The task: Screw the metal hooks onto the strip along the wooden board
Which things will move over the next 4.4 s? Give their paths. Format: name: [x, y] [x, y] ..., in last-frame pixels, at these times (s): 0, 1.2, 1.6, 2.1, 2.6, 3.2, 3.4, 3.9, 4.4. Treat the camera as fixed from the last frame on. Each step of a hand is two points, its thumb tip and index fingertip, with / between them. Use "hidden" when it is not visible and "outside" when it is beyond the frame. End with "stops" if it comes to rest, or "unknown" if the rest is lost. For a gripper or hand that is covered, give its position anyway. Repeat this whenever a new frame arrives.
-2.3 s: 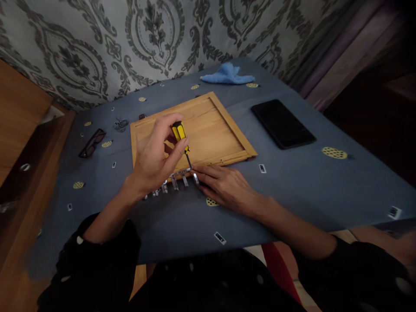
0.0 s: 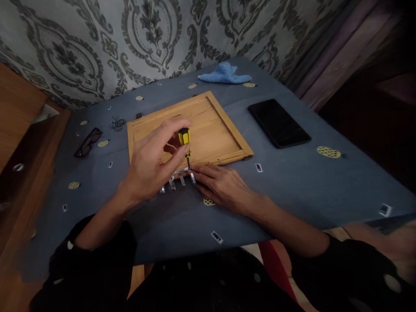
yellow and black screwdriver: [186, 146] [184, 146] [180, 142] [182, 145] [180, 146] [176, 146] [177, 146] stops
left hand: [186, 147]/[195, 126] [188, 147]/[190, 127] [180, 141]/[184, 120] [183, 145]/[188, 127] [183, 144]/[186, 130] [178, 142]/[180, 123] [180, 144]/[184, 127] [183, 144]/[187, 131] [183, 149]/[188, 123]

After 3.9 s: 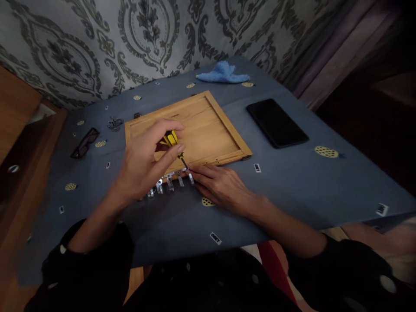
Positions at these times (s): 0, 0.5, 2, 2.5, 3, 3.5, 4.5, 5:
left hand: [180, 145]/[185, 132] [181, 149]/[185, 123] [181, 151]/[183, 130] [179, 150]/[181, 131] [183, 150]/[182, 128] [182, 154]/[184, 131] [180, 150]/[181, 125] [181, 151]/[185, 127]

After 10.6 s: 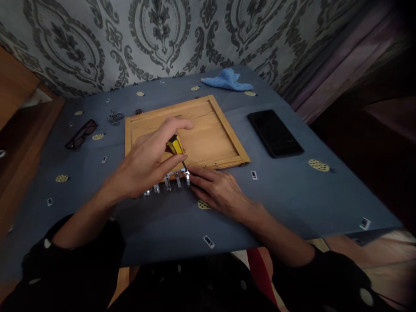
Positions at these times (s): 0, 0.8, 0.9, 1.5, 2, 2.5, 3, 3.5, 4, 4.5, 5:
yellow and black screwdriver: [179, 150] [180, 151] [180, 152] [178, 151] [168, 146] [168, 172] [170, 175] [171, 175] [152, 123] [189, 149] [187, 148]
left hand: [182, 155]/[192, 127] [180, 155]/[194, 129] [179, 154]/[194, 130] [181, 154]/[196, 131] [173, 147]/[184, 124] [183, 186]/[178, 170] [184, 187]/[177, 174] [183, 187]/[178, 175] [171, 120]/[165, 131] [201, 147]/[198, 151] [204, 145]/[195, 151]

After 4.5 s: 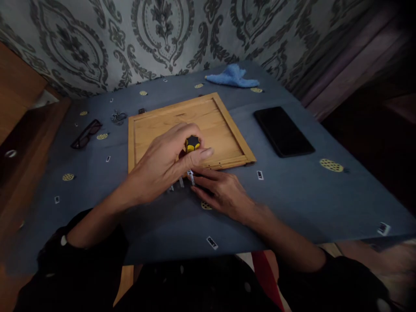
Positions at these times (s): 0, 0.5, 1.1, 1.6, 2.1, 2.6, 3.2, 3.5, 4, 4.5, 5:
left hand: [204, 147]/[201, 151] [207, 145]/[198, 150] [204, 150]/[200, 152] [204, 146]/[199, 149] [199, 148]/[194, 144] [193, 142]/[199, 134] [193, 141]/[196, 131] [193, 142]/[196, 129] [201, 145]/[196, 136] [194, 145]/[199, 133] [193, 142]/[193, 126]

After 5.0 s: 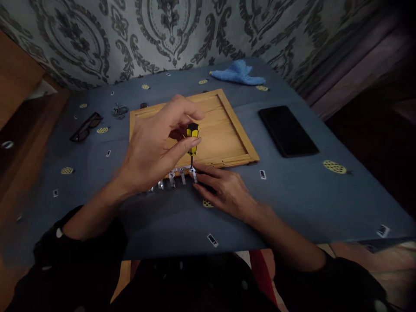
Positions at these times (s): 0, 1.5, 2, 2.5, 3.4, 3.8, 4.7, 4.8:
left hand: [199, 138]/[201, 121] [198, 136]/[203, 124] [196, 134]/[202, 124] [195, 134]/[200, 123] [199, 139]/[202, 128] [201, 135]/[201, 129] [206, 144]/[208, 133] [204, 143]/[206, 132]

